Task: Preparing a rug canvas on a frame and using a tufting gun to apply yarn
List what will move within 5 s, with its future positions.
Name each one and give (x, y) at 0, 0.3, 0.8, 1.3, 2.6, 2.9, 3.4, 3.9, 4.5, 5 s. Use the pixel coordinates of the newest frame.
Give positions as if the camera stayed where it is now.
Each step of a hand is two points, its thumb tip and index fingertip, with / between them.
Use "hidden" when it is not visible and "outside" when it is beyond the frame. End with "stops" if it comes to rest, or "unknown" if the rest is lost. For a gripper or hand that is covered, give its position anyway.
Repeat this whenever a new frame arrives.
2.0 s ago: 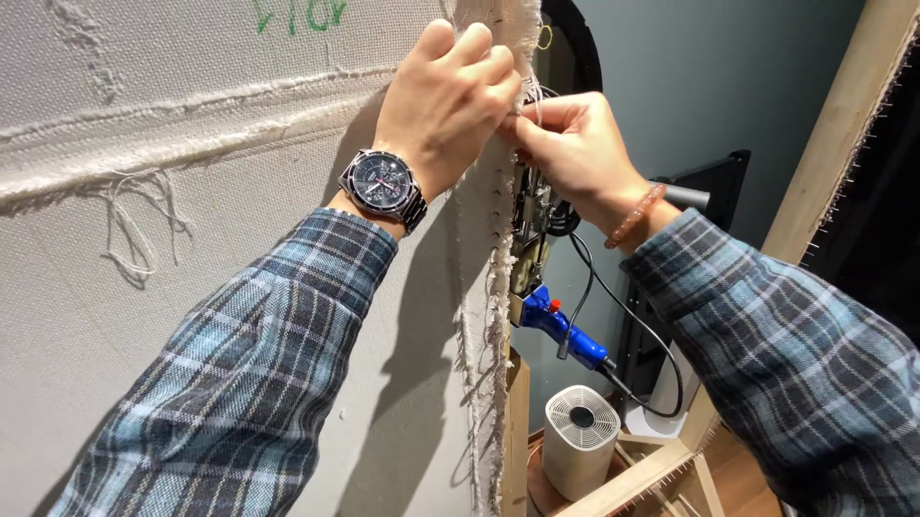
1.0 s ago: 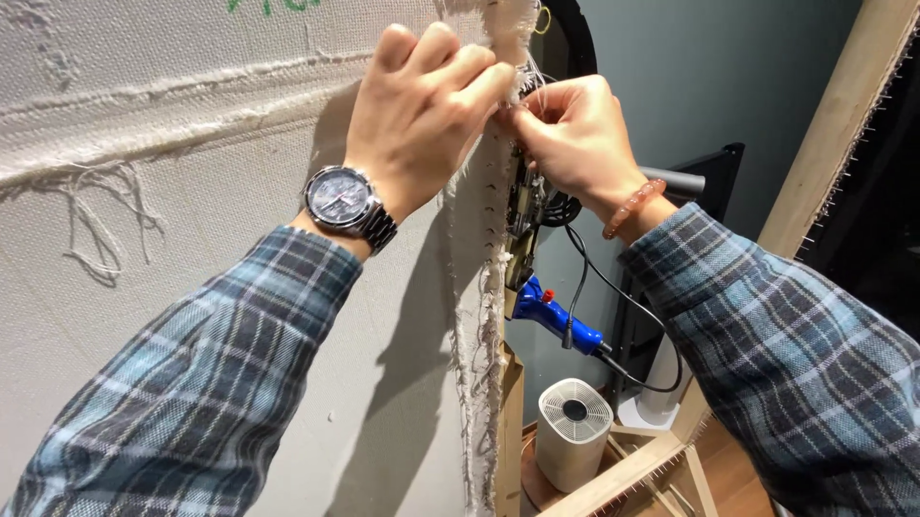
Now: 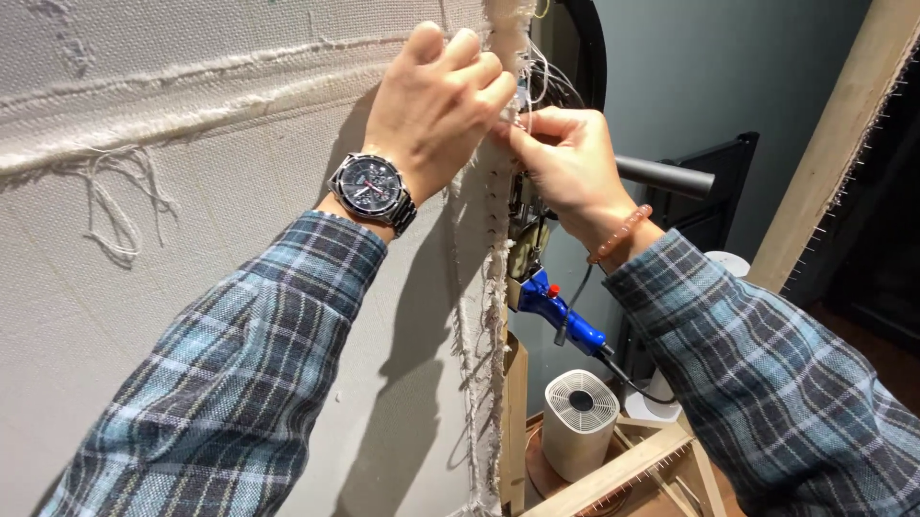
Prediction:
white woven rug canvas: (247, 208) (247, 209) (242, 204) (245, 202) (239, 216) (240, 216) (239, 218) (238, 229) (250, 222) (245, 223)
left hand: (480, 89)/(483, 105) (484, 82)/(484, 104) (488, 90)/(478, 106) (492, 87)/(483, 97) (480, 118)/(479, 141) (470, 115)/(475, 142) (468, 131)/(466, 154) (459, 140)/(470, 164) (471, 144)/(470, 169) (494, 165)/(475, 164)
right hand: (490, 125)/(514, 155) (501, 128)/(505, 139) (504, 129)/(505, 139) (494, 117)/(532, 163) (498, 157)/(497, 160) (499, 155)/(501, 165) (494, 155)/(499, 168) (470, 185)/(527, 212) (496, 187)/(503, 201) (499, 187)/(502, 192)

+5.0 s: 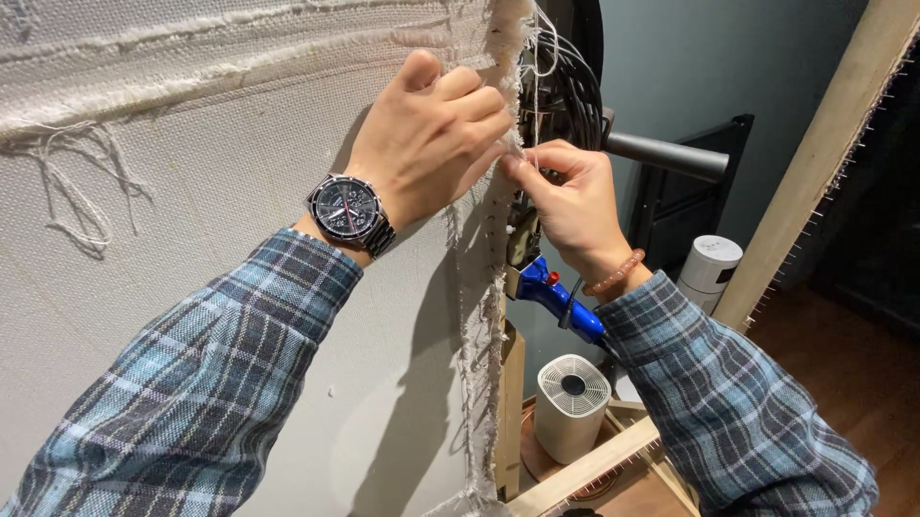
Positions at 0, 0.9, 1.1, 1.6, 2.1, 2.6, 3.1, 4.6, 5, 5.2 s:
white woven rug canvas: (237, 201) (231, 223) (231, 224) (231, 229) (231, 234) (243, 230) (242, 232) (241, 250) (248, 246) (248, 243)
left hand: (501, 138)/(481, 137) (477, 140)/(478, 163) (475, 138)/(474, 165) (465, 138)/(477, 163) (463, 144)/(477, 166) (471, 139)/(479, 165) (471, 144)/(473, 168) (469, 164)/(474, 184) (475, 167)/(474, 190) (480, 169)/(472, 194)
right hand: (506, 162)/(508, 168) (484, 194)/(501, 213) (491, 186)/(503, 207) (471, 182)/(524, 212) (492, 185)/(518, 210) (487, 192)/(504, 194) (487, 186)/(529, 220) (474, 204)/(533, 228) (488, 205)/(521, 227) (497, 206)/(508, 218)

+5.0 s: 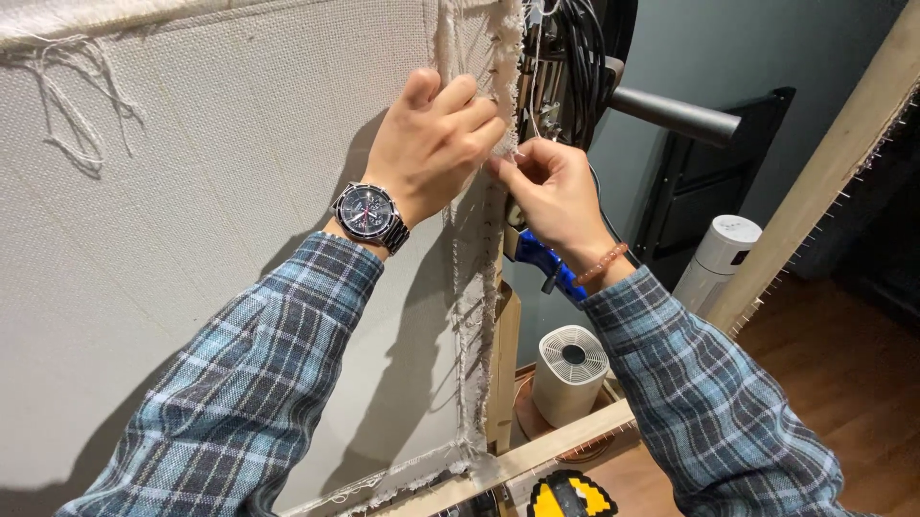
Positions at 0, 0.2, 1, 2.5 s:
left hand: (476, 118)/(474, 142) (481, 120)/(472, 146) (477, 116)/(483, 132) (475, 146)/(479, 160)
right hand: (488, 159)/(520, 184) (498, 161)/(508, 175) (502, 150)/(505, 166) (505, 177)/(508, 188)

